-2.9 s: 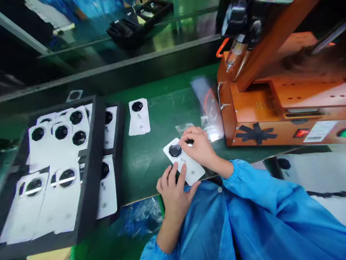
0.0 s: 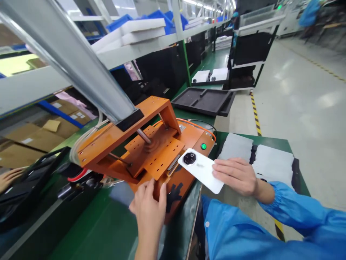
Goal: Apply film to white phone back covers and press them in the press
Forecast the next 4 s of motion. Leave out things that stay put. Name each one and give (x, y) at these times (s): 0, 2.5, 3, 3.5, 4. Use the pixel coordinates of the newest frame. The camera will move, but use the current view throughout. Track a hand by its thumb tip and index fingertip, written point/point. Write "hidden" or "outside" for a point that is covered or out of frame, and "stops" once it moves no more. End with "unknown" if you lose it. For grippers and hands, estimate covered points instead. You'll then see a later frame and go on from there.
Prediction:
white phone back cover: (201, 170) (217, 161) (207, 144) (165, 157) (166, 158)
white phone back cover: (174, 165) (173, 151) (176, 163) (184, 197) (194, 237)
left hand: (160, 185)/(153, 179) (182, 153)/(166, 151) (178, 180)/(181, 164) unknown
right hand: (224, 177)/(213, 175) (235, 170)/(226, 166) (224, 151)/(217, 148) (171, 157)/(166, 158) (176, 157)/(167, 159)

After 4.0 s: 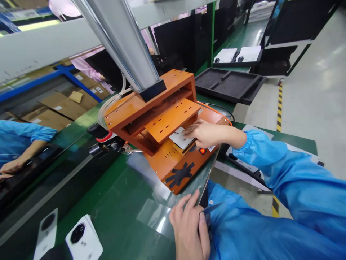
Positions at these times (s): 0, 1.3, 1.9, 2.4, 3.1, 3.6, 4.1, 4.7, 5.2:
white phone back cover: (210, 209) (269, 191) (280, 185) (258, 189) hidden hidden hidden hidden hidden
white phone back cover: (47, 233) (47, 233) (47, 233) (47, 233) (47, 233) (47, 233) (53, 203) outside outside
clear plastic film sheet: hidden hidden hidden (146, 208) (153, 214) (155, 220) (152, 207) (148, 213) (136, 207)
left hand: (198, 215)/(205, 211) (262, 227)/(263, 210) (243, 230)/(241, 216) (151, 222)/(155, 216) (133, 213)/(135, 206) (148, 211)/(131, 198) (79, 176)/(72, 173) outside/(112, 244) outside/(154, 251)
right hand: (192, 139)/(182, 140) (251, 190)/(247, 188) (285, 189)/(286, 186) unknown

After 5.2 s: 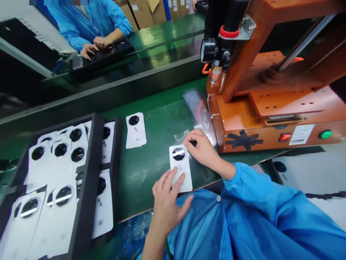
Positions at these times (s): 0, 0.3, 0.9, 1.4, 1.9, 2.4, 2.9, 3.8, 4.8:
white phone back cover: (181, 168) (183, 166) (183, 164) (183, 164) (183, 164) (182, 165) (226, 166) outside outside
left hand: (187, 193)/(183, 174) (195, 184)/(190, 170) (199, 180)/(192, 169) (199, 180)/(192, 169) (199, 180)/(192, 170) (197, 183)/(191, 170) (187, 157)/(188, 146) (279, 128)/(256, 128) (289, 121)/(264, 119)
right hand: (185, 142)/(185, 145) (183, 143)/(183, 146) (176, 151)/(177, 155) (177, 148)/(178, 152) (177, 150)/(178, 151) (207, 178)/(189, 170) (253, 182)/(239, 172) outside outside

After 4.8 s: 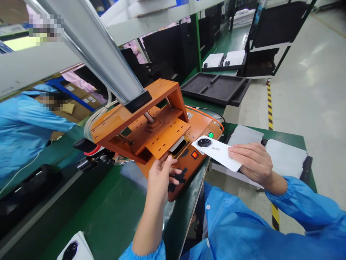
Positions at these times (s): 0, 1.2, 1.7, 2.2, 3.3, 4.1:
white phone back cover: (178, 147) (205, 206) (191, 191) hidden hidden hidden
white phone back cover: (217, 152) (173, 143) (172, 144) (172, 144) hidden hidden
stack of white phone back covers: (285, 158) (285, 158) (285, 158) (285, 158) (284, 167) (288, 173)
left hand: (172, 156)/(170, 156) (194, 225)/(199, 228) (185, 204)/(186, 208) unknown
right hand: (238, 158)/(229, 156) (176, 148)/(175, 144) (222, 145)/(214, 137) (242, 189)/(230, 183) (284, 152)/(285, 145) (284, 165)/(281, 163)

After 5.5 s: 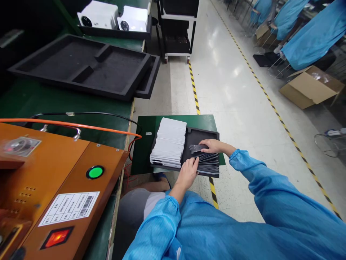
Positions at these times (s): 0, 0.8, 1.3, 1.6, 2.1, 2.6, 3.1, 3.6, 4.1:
left hand: (197, 172)/(200, 158) (199, 170)/(198, 161) (200, 170)/(198, 162) (200, 169)/(198, 162) (200, 170)/(199, 162) (200, 169)/(198, 162) (197, 171)/(199, 158) (195, 172)/(200, 165) (195, 174)/(198, 169)
right hand: (203, 151)/(199, 145) (204, 153)/(199, 146) (204, 144)/(205, 138) (203, 137)/(203, 132) (201, 138)/(198, 125) (197, 137)/(194, 122) (208, 156)/(203, 146) (209, 159)/(204, 152) (208, 156)/(208, 154)

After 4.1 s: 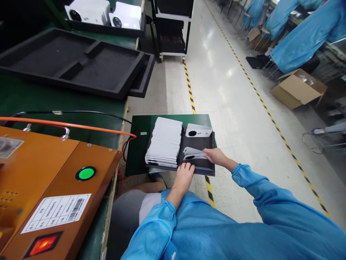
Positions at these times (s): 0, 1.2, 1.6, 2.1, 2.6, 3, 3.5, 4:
stack of white phone back covers: (197, 156) (199, 133) (198, 134) (199, 133) (201, 133) (201, 134) (203, 133) (200, 138)
left hand: (191, 172)/(193, 167) (196, 142)/(194, 137) (193, 141)/(184, 129) (195, 140)/(187, 128) (196, 127)/(192, 125) (197, 138)/(192, 135) (198, 136)/(194, 133) (196, 162)/(192, 144)
right hand: (204, 155)/(203, 153) (204, 142)/(203, 133) (204, 143)/(205, 133) (203, 142)/(211, 129) (203, 142)/(213, 129) (207, 142)/(215, 130) (206, 146)/(214, 135) (204, 139)/(209, 128)

